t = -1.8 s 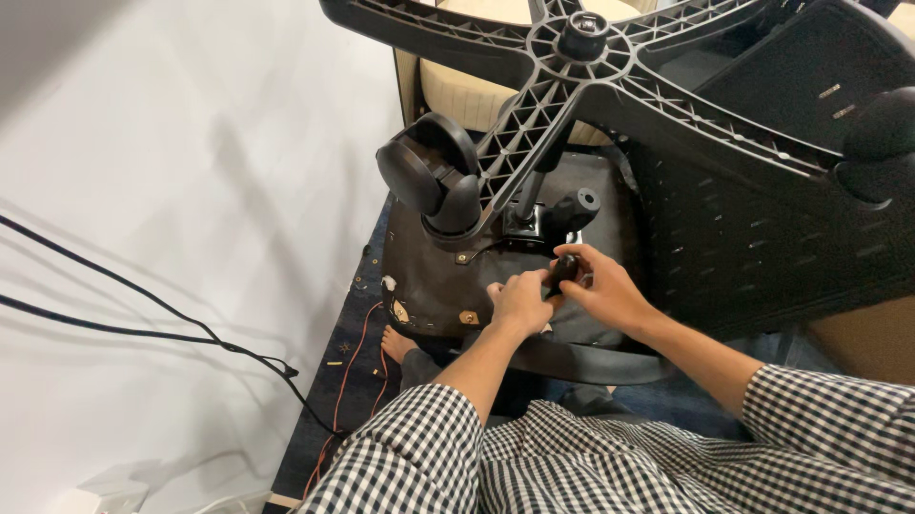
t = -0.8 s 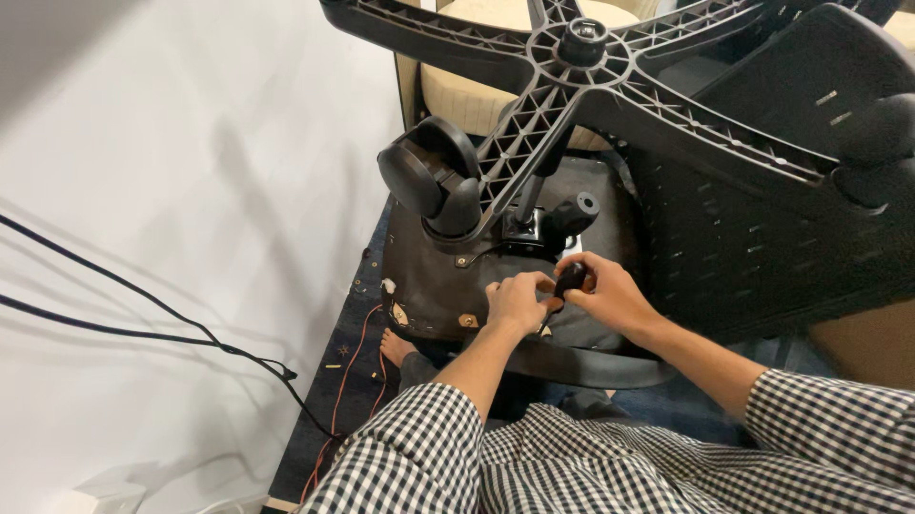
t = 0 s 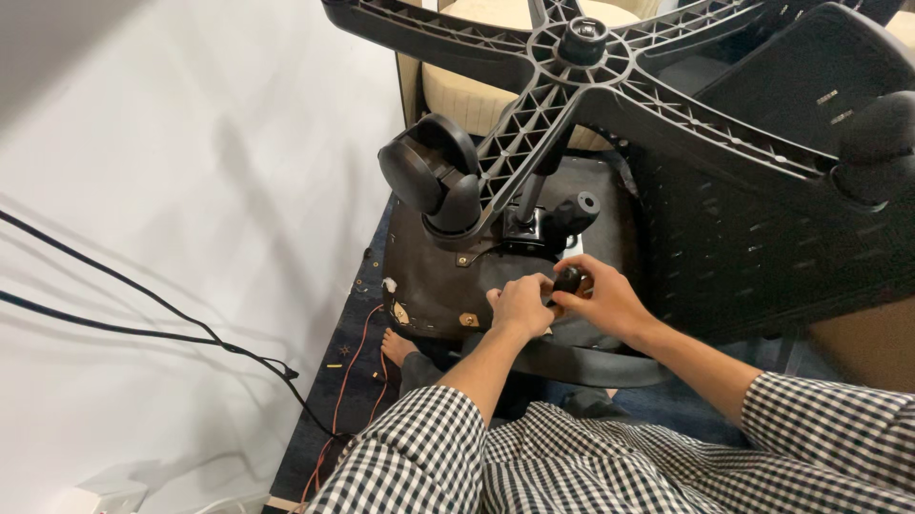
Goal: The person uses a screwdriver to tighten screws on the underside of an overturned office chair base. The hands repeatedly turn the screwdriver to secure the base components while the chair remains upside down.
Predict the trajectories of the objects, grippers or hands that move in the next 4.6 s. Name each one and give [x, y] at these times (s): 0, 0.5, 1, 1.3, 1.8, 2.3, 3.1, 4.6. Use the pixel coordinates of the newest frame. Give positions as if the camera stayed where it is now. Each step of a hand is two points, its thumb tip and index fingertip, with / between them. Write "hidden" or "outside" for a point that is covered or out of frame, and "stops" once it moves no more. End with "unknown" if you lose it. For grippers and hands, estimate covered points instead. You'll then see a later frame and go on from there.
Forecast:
black-handled screwdriver: [565, 284] [560, 282] [562, 280] [561, 286] [559, 281] [561, 277] [561, 291] [584, 289]
left hand: [560, 313]/[551, 292] [552, 315]/[554, 290] [555, 307]/[552, 291] [554, 315]/[550, 285] [561, 306]/[550, 277] [555, 303]/[550, 285] [561, 318]/[556, 296] [541, 325]/[532, 314]

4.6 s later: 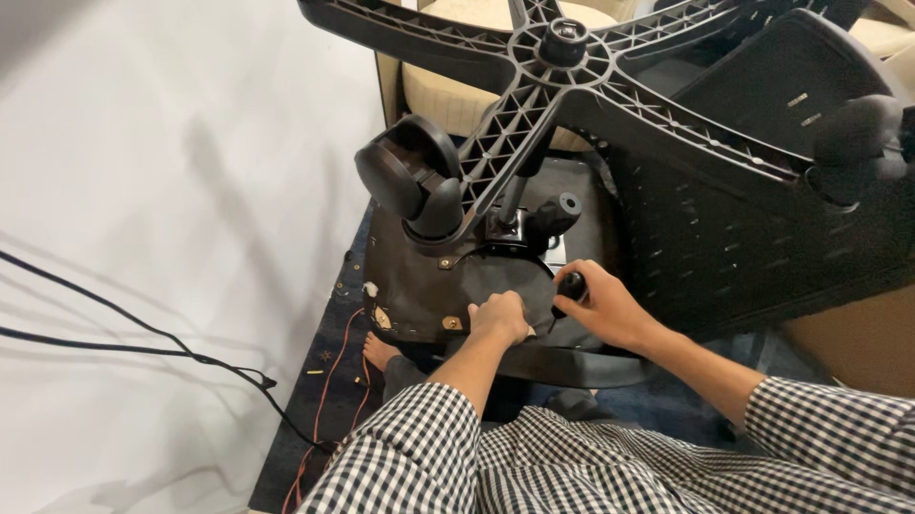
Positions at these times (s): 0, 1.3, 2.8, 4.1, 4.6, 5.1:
black-handled screwdriver: [568, 294] [563, 297] [554, 300] [553, 297] [552, 295] [548, 291]
left hand: [528, 330]/[519, 319] [496, 327]/[492, 321] [528, 316]/[537, 294] [537, 320]/[537, 298] [552, 319]/[547, 293] [549, 315]/[541, 294]
right hand: [556, 303]/[559, 281] [564, 307]/[566, 288] [556, 311]/[555, 282] [543, 314]/[539, 294] [546, 313]/[544, 280] [548, 304]/[544, 273]

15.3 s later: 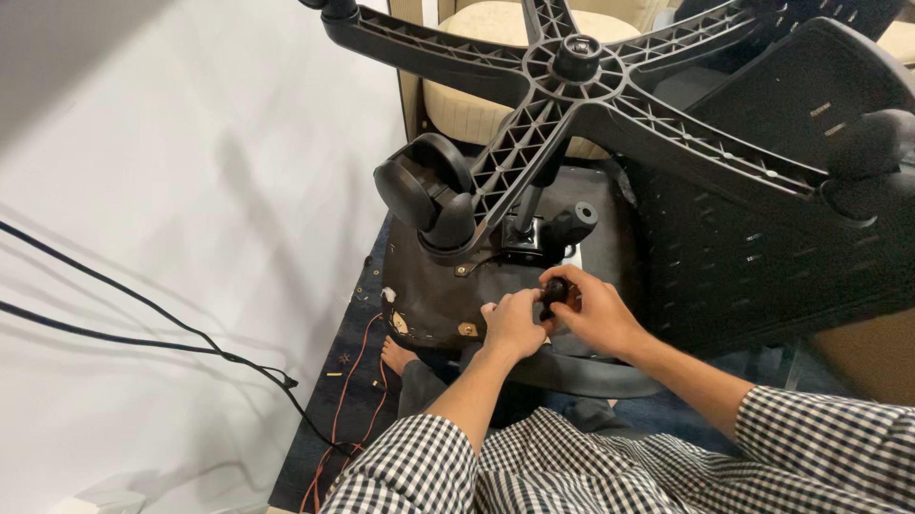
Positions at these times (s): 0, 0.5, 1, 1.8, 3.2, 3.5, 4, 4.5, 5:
left hand: [546, 326]/[542, 294] [554, 322]/[547, 303] [549, 328]/[544, 311] [540, 321]/[540, 311] [520, 382]/[531, 374] [509, 374]/[523, 364] [508, 355]/[516, 356] [547, 320]/[536, 296] [550, 323]/[534, 300]

